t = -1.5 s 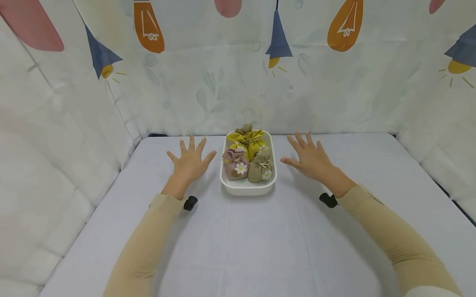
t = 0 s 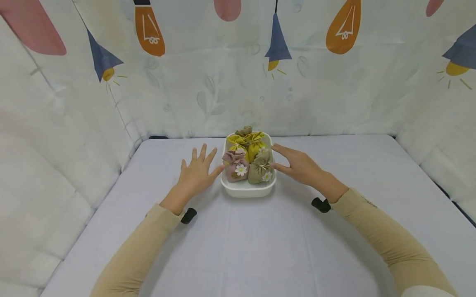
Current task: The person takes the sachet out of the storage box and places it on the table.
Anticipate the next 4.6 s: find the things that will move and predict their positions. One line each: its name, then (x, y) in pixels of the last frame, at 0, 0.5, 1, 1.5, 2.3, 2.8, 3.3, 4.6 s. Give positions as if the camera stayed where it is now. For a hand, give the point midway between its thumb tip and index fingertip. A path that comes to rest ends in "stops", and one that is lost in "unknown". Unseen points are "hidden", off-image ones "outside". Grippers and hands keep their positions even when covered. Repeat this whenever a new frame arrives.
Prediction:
gray-green sachet with white flower: (260, 169) (260, 169) (260, 169) (260, 169) (260, 169) (260, 170) (260, 169) (262, 155)
right hand: (265, 156) (260, 157) (256, 156) (257, 156) (257, 160) (258, 164) (255, 161) (259, 144)

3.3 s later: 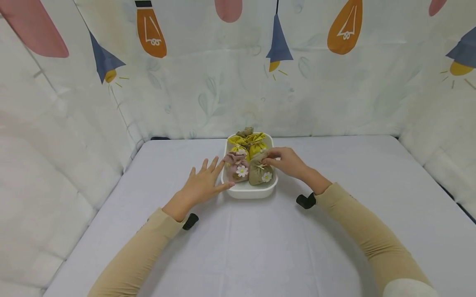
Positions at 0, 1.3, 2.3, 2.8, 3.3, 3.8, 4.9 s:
gray-green sachet with white flower: (261, 170) (263, 156) (287, 149) (300, 145) (312, 144) (320, 144) (328, 147)
right hand: (256, 162) (260, 145) (286, 136) (301, 131) (312, 130) (322, 131) (330, 135)

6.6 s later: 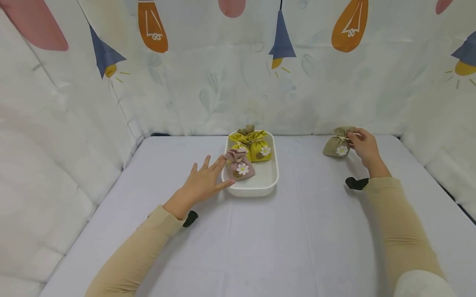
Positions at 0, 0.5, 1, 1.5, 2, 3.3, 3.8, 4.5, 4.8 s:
right hand: (343, 132) (345, 134) (348, 133) (350, 138) (353, 137) (318, 140) (298, 142) (276, 150) (265, 152)

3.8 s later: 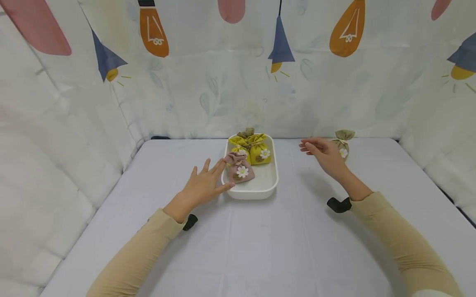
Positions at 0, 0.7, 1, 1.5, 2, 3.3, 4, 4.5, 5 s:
pink sachet with white flower: (239, 168) (239, 168) (239, 168) (239, 168) (239, 168) (240, 168) (242, 163) (251, 152) (266, 149)
right hand: (298, 144) (275, 152) (265, 154) (250, 157) (239, 160) (234, 157) (238, 149) (250, 139) (265, 134)

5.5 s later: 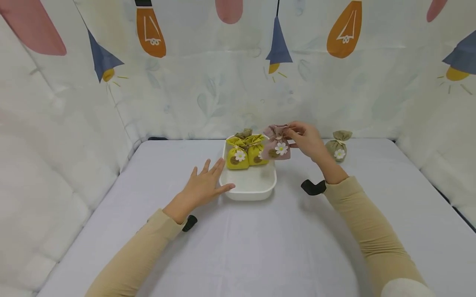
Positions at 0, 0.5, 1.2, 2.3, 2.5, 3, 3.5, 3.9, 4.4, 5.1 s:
pink sachet with white flower: (277, 144) (293, 144) (309, 142) (333, 141) (336, 142) (346, 144) (351, 149) (356, 151) (362, 153) (362, 153)
right hand: (278, 129) (294, 128) (312, 126) (338, 125) (343, 126) (354, 128) (359, 135) (363, 138) (371, 140) (371, 140)

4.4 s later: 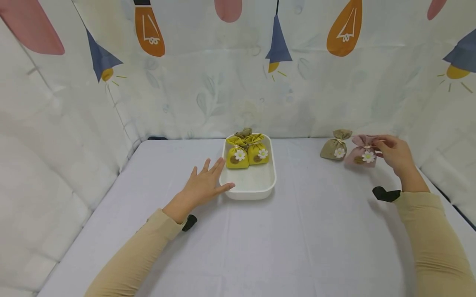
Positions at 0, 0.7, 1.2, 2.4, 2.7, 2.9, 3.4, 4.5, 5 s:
right hand: (371, 139) (371, 139) (372, 139) (372, 144) (376, 143) (376, 142) (375, 138) (340, 135) (321, 136)

